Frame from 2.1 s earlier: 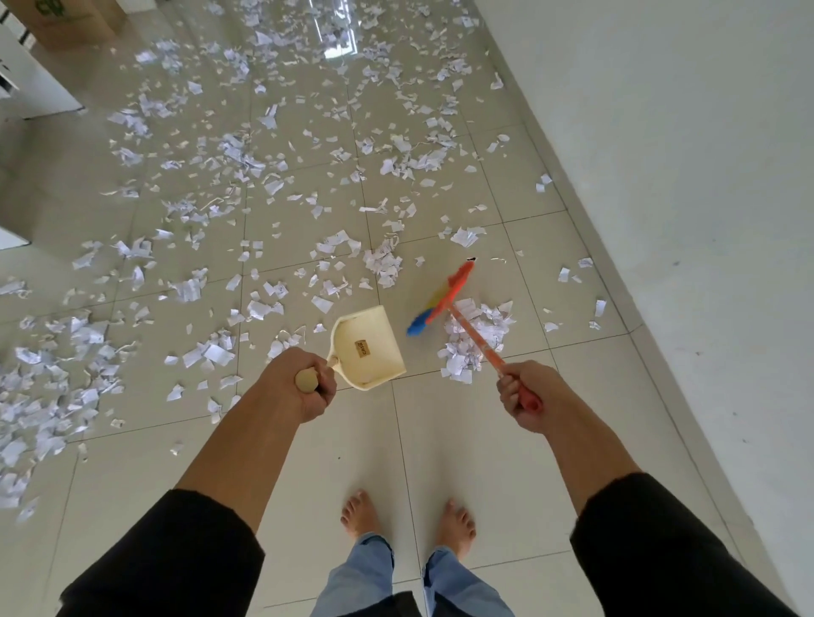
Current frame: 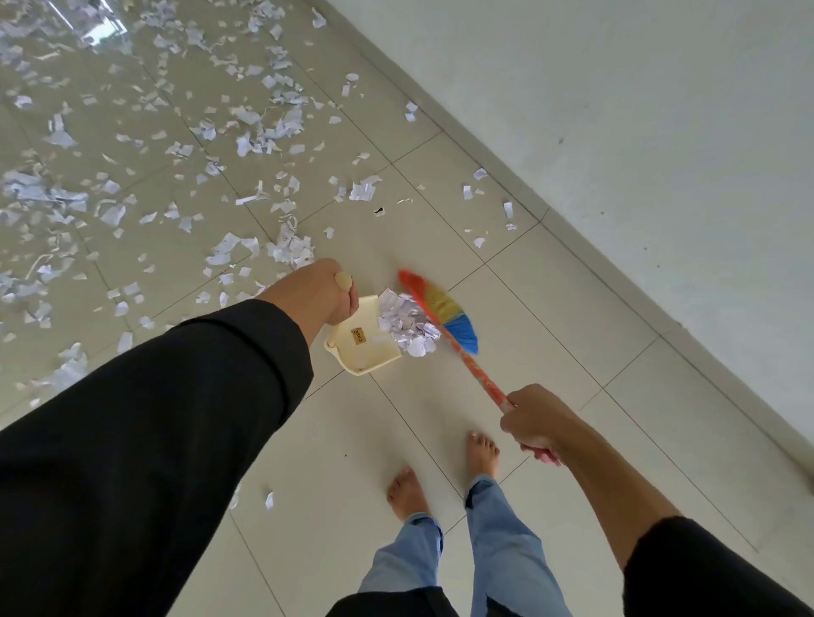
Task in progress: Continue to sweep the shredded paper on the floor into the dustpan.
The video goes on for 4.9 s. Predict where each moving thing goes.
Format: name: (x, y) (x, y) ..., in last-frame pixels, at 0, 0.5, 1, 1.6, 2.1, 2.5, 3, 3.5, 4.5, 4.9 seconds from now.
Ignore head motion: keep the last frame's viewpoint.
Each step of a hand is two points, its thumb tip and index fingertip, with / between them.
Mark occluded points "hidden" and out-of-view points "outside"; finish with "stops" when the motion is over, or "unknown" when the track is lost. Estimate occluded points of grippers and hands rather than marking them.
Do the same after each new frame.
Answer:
orange broom with multicolored bristles: (453, 342) (454, 339) (434, 327) (397, 301) (413, 318) (477, 300) (446, 336) (432, 372) (442, 377) (384, 436)
pile of white shredded paper: (408, 323) (381, 328) hidden hidden hidden hidden hidden hidden (372, 442) hidden
right hand: (516, 424)/(514, 428) (510, 433)/(507, 433) (511, 432)/(502, 418) (516, 385)/(502, 379) (442, 351)/(429, 339) (557, 347)/(550, 346) (585, 383)/(565, 378) (551, 416)/(529, 407) (551, 438)/(536, 435) (517, 483)/(504, 477)

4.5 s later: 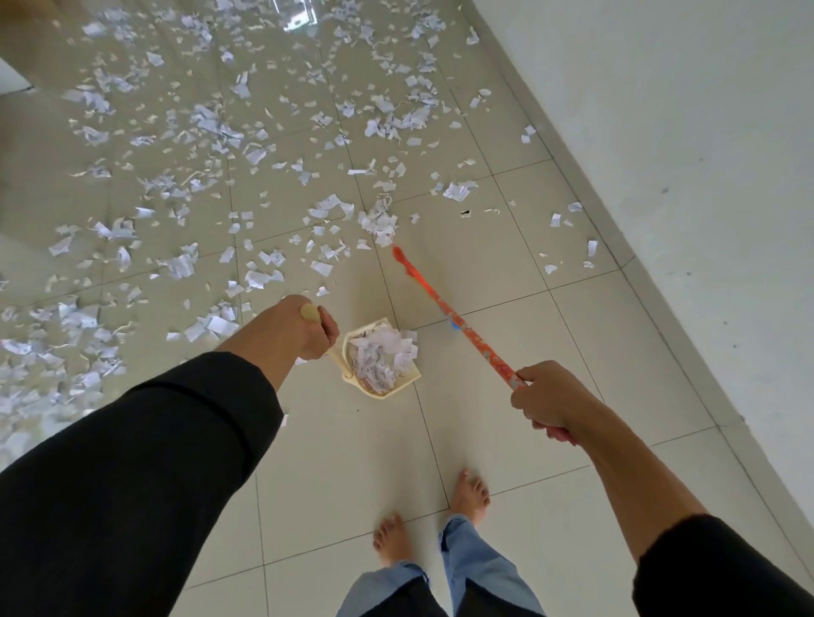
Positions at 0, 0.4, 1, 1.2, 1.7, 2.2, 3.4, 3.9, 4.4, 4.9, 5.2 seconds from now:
cream long-handled dustpan: (379, 360) hidden hidden hidden hidden hidden hidden hidden (503, 465) outside hidden
orange broom with multicolored bristles: (455, 318) (392, 349) (346, 373) (368, 356) (339, 371) (339, 370) (332, 351) (419, 336) (614, 498) outside hidden
pile of white shredded paper: (382, 356) hidden hidden hidden hidden hidden hidden hidden (492, 482) outside hidden
right hand: (529, 399)/(518, 396) (485, 425)/(477, 421) (433, 462)/(420, 441) (438, 453)/(433, 438) (429, 458)/(423, 430) (422, 438)/(418, 432) (413, 435)/(406, 434) (458, 442)/(451, 437) outside outside unknown

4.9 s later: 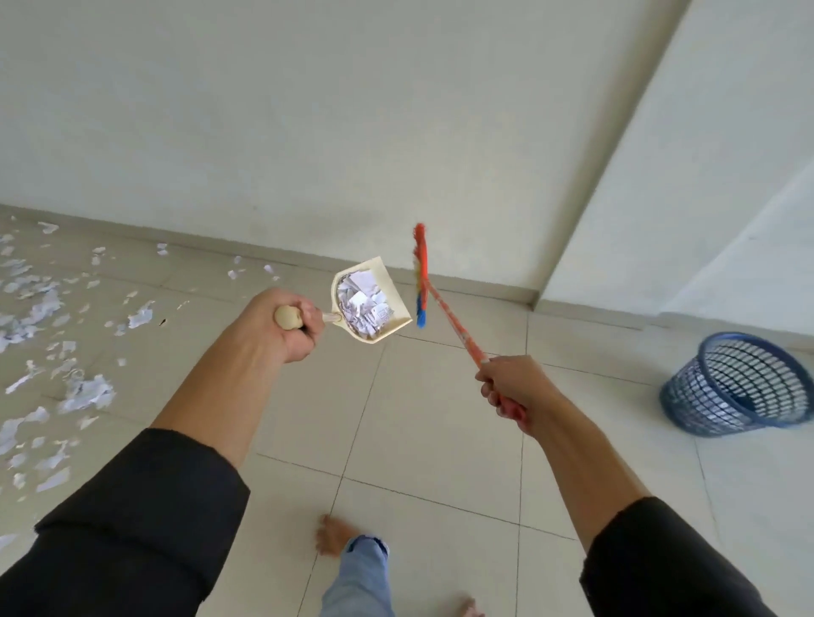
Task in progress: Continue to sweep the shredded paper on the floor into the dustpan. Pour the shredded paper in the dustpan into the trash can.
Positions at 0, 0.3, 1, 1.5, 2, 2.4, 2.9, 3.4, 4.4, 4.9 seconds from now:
cream long-handled dustpan: (369, 302) (538, 323) outside outside outside outside outside outside (782, 261) (386, 319)
orange broom with multicolored bristles: (436, 296) (608, 334) outside outside outside outside outside outside outside (438, 322)
pile of white shredded paper: (364, 303) (531, 324) outside outside outside (736, 392) stops
left hand: (309, 316)/(302, 305) (472, 310)/(474, 301) (784, 259)/(797, 242) outside outside outside outside outside (719, 301)/(730, 302) (373, 340)/(378, 332)
right hand: (485, 381)/(477, 380) (637, 441)/(627, 442) outside outside outside outside outside outside outside (463, 368)/(461, 371)

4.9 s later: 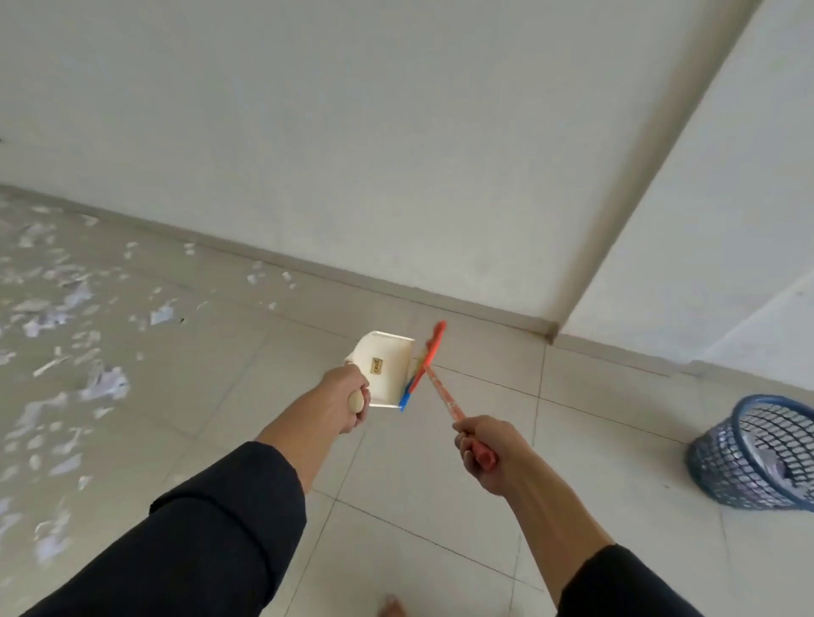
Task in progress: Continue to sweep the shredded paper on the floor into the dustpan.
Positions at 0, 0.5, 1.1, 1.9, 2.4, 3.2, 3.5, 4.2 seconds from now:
cream long-handled dustpan: (380, 369) (137, 424) outside outside outside outside outside outside
orange broom with multicolored bristles: (434, 379) (201, 398) (100, 479) outside outside outside outside outside
left hand: (363, 390)/(370, 381) (132, 456)/(136, 440) outside outside outside outside outside outside
right hand: (455, 434)/(453, 435) (273, 428)/(274, 430) (154, 471)/(154, 479) outside outside outside outside outside

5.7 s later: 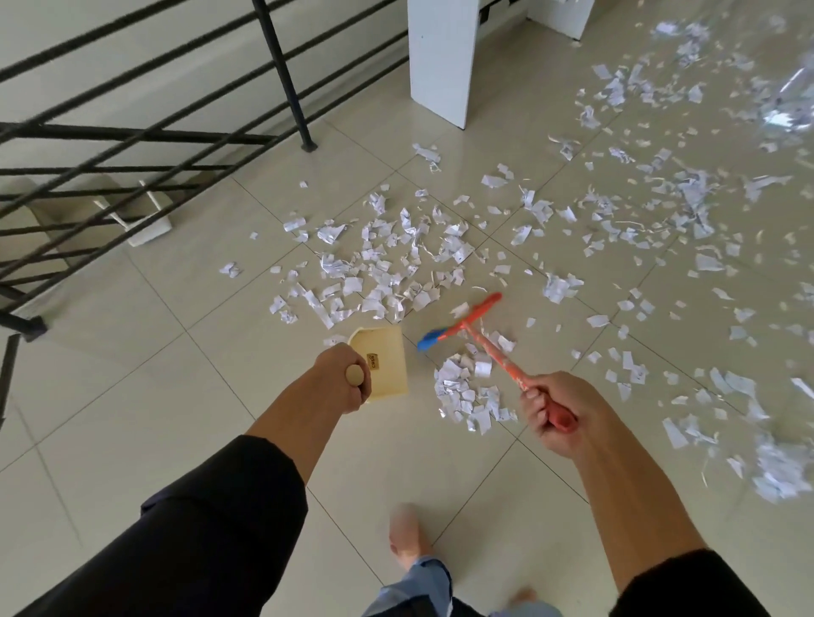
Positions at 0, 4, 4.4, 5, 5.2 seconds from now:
cream long-handled dustpan: (378, 361) hidden hidden (414, 425) hidden
orange broom with multicolored bristles: (478, 337) (590, 478) (635, 523) (496, 468) (533, 457)
small heap of white paper scraps: (469, 391) (541, 480) (535, 485) (445, 453) hidden
right hand: (523, 387)/(512, 375) outside/(693, 608) outside (574, 613)/outside (616, 599)/(599, 591)

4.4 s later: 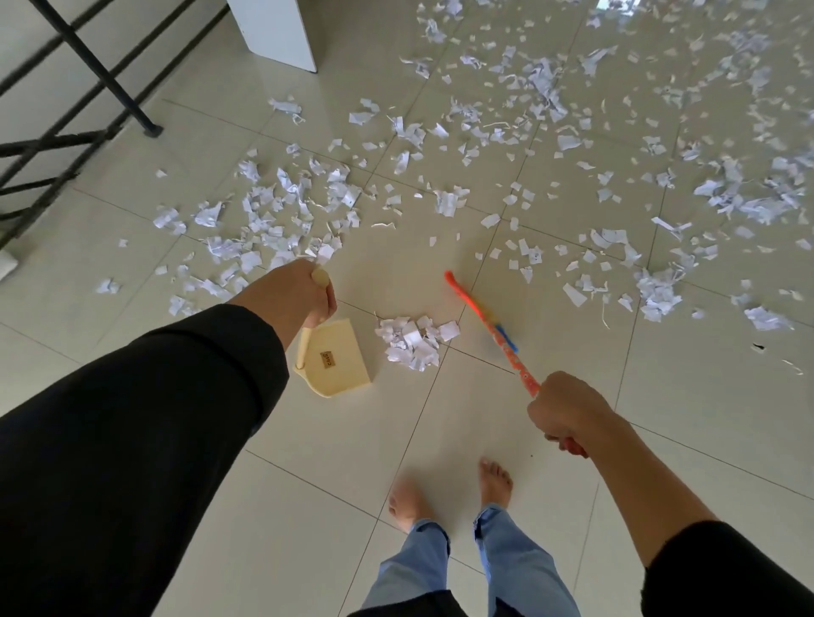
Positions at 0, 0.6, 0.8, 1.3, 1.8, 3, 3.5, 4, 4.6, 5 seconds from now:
cream long-handled dustpan: hidden (331, 354) hidden hidden hidden (266, 526) hidden hidden hidden hidden
orange broom with multicolored bristles: (497, 337) (364, 332) (397, 313) (345, 330) (404, 311) (330, 391) (393, 315) (377, 360) (359, 408) (356, 439)
small heap of white paper scraps: (413, 341) (325, 343) hidden hidden hidden (273, 506) hidden hidden hidden hidden
right hand: (549, 409)/(550, 414) (454, 418)/(452, 426) (485, 394)/(474, 397) (448, 407)/(438, 408) (459, 340)/(464, 351) (374, 394)/(362, 398) (465, 345)/(466, 350) (500, 377)/(476, 378) (485, 419)/(454, 413) (483, 440)/(469, 442)

